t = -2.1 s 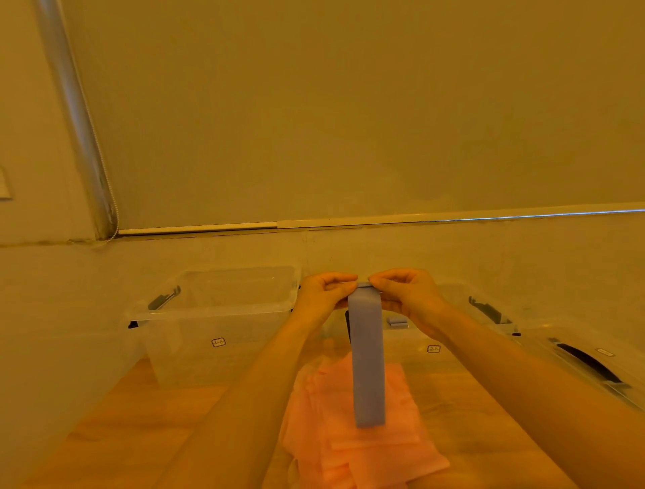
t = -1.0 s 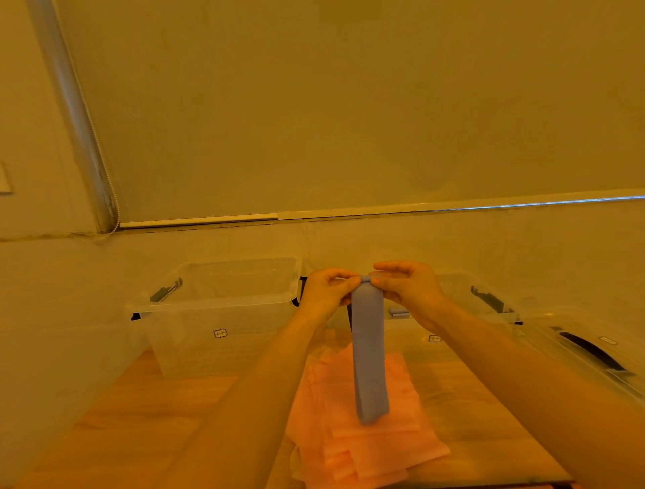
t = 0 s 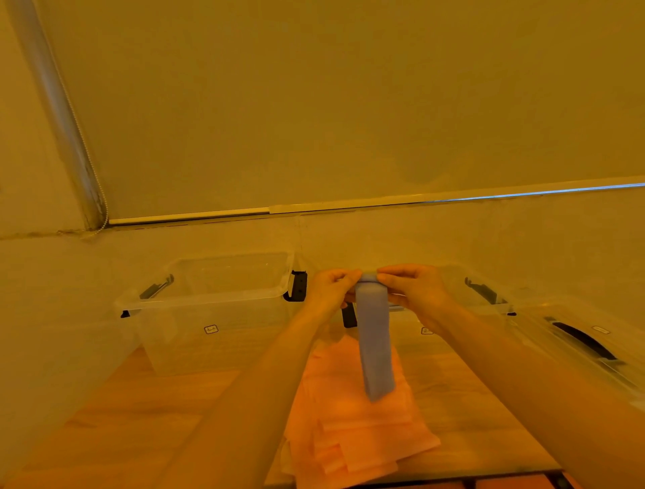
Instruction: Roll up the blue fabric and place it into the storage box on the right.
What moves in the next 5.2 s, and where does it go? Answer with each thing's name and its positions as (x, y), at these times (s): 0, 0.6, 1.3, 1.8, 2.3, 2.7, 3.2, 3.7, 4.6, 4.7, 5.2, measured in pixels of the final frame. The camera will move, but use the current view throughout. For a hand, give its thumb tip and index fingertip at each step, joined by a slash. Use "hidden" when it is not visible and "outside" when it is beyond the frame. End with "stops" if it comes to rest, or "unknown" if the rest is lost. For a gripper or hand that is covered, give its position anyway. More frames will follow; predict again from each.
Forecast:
left hand: (358, 269)/(361, 275) (362, 272)/(367, 276) (359, 276)/(364, 280) (362, 277)/(367, 281) (363, 283)/(367, 281) (363, 288)/(367, 289) (362, 289)/(367, 295) (366, 292)/(371, 291) stops
right hand: (378, 277)/(377, 270) (383, 277)/(381, 274) (380, 281)/(376, 277) (383, 283)/(381, 280) (382, 288)/(378, 287) (379, 290)/(375, 291) (379, 292)/(377, 289) (381, 298)/(380, 289) (384, 295)/(382, 291) stops

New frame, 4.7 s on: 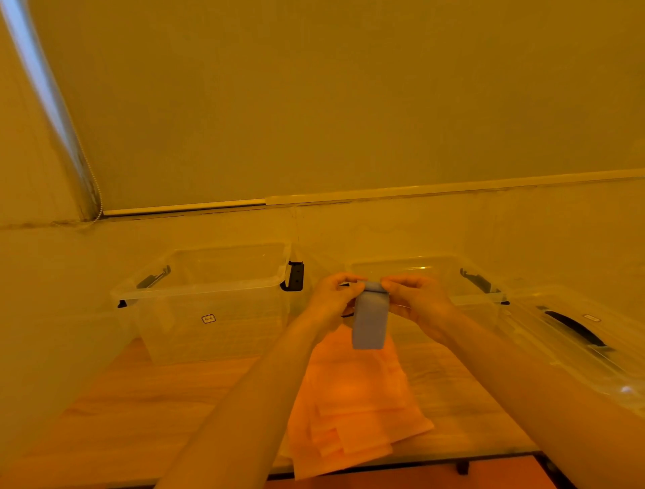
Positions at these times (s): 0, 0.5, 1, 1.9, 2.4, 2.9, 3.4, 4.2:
blue fabric strip: (371, 316) (371, 314) (371, 313) (376, 311) (375, 310) (375, 307) (372, 303) (374, 300)

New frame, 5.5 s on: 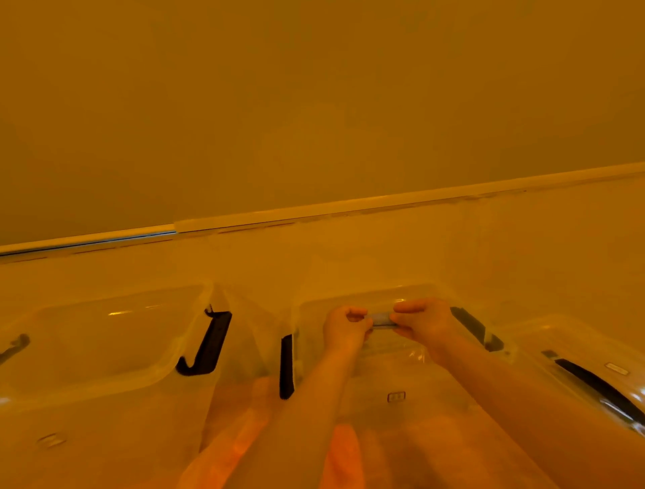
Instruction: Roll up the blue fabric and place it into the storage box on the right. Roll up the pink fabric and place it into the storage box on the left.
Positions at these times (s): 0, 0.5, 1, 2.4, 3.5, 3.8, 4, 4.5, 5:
pink fabric strip: (341, 459) (341, 459) (341, 459) (341, 459) (341, 459) (341, 459) (341, 459) (309, 468) (312, 471)
left hand: (368, 323)/(367, 316) (368, 324)/(369, 314) (371, 332)/(372, 320) (374, 329)/(370, 320) (285, 362)/(283, 333) (238, 473)/(229, 426) outside outside outside
right hand: (391, 318)/(394, 309) (386, 316)/(390, 309) (395, 322)/(393, 322) (386, 327)/(391, 323) (347, 352)/(351, 328) (299, 441)/(308, 410) outside/(291, 471) outside/(339, 488) outside/(337, 485)

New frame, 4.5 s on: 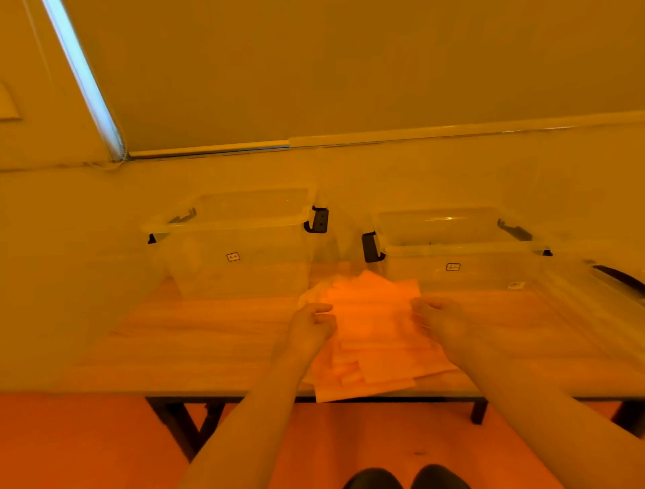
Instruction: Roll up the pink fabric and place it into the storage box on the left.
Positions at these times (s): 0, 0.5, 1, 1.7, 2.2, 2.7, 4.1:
pink fabric strip: (375, 323) (377, 324) (379, 320) (378, 324) (362, 292) (343, 223) (275, 233)
left hand: (333, 320)/(330, 305) (347, 322)/(340, 305) (350, 310)/(351, 291) (356, 311)/(361, 291) (327, 256)/(326, 236) (290, 98)/(277, 79) (238, 164)/(232, 154)
right hand: (413, 301)/(409, 301) (409, 305)/(408, 302) (406, 311)/(406, 291) (396, 309)/(395, 294) (391, 254)/(390, 241) (374, 92)/(377, 79) (290, 160)/(290, 153)

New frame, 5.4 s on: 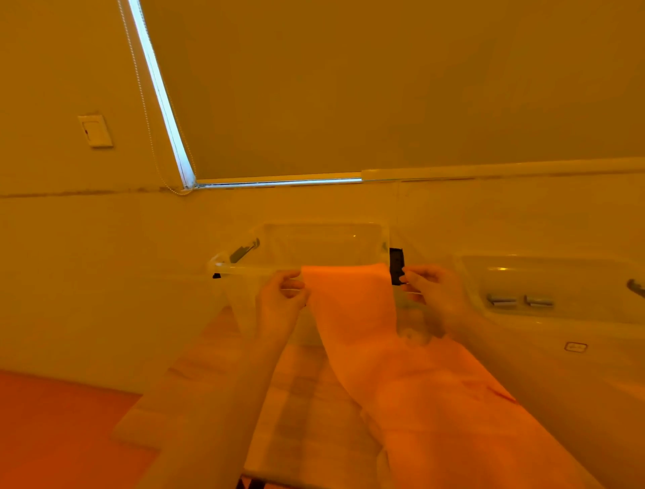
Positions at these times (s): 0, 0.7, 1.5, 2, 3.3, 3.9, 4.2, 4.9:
pink fabric strip: (361, 333) (366, 347) (369, 357) (378, 342) (359, 296) (365, 320) (362, 320) (372, 325)
left hand: (310, 287)/(298, 272) (338, 361)/(309, 334) (325, 359)/(301, 343) (324, 303)/(309, 284) (329, 235)/(328, 225) (314, 265)/(309, 259) (327, 316)/(319, 295) (334, 320)/(338, 309)
right hand: (406, 275)/(403, 270) (411, 343)/(413, 325) (420, 348)/(421, 329) (416, 302)/(416, 286) (382, 232)/(382, 220) (413, 271)/(412, 272) (398, 309)/(401, 295) (410, 311)/(415, 304)

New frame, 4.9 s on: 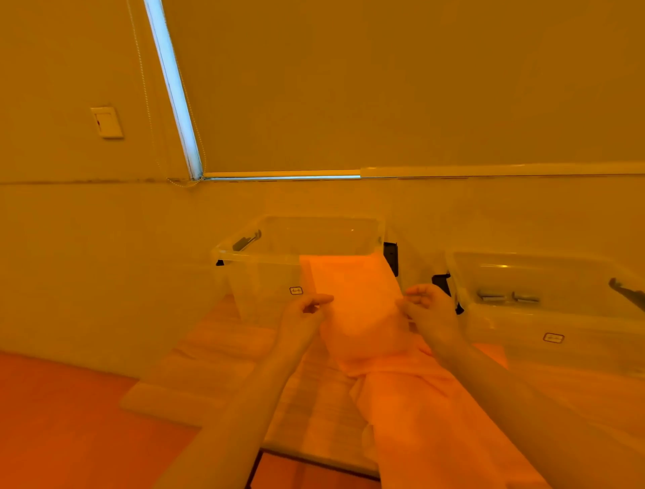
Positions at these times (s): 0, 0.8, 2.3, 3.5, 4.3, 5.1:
pink fabric strip: (363, 311) (358, 326) (355, 324) (355, 331) (336, 340) (337, 343)
left hand: (328, 305)/(331, 294) (349, 401)/(345, 390) (342, 389)/(331, 366) (327, 423)/(326, 404) (294, 415)/(293, 418) (294, 419)/(287, 416)
right hand: (398, 298)/(403, 292) (397, 399)/(397, 393) (397, 389)/(391, 382) (400, 402)/(398, 400) (364, 420)/(365, 412) (367, 443)/(367, 432)

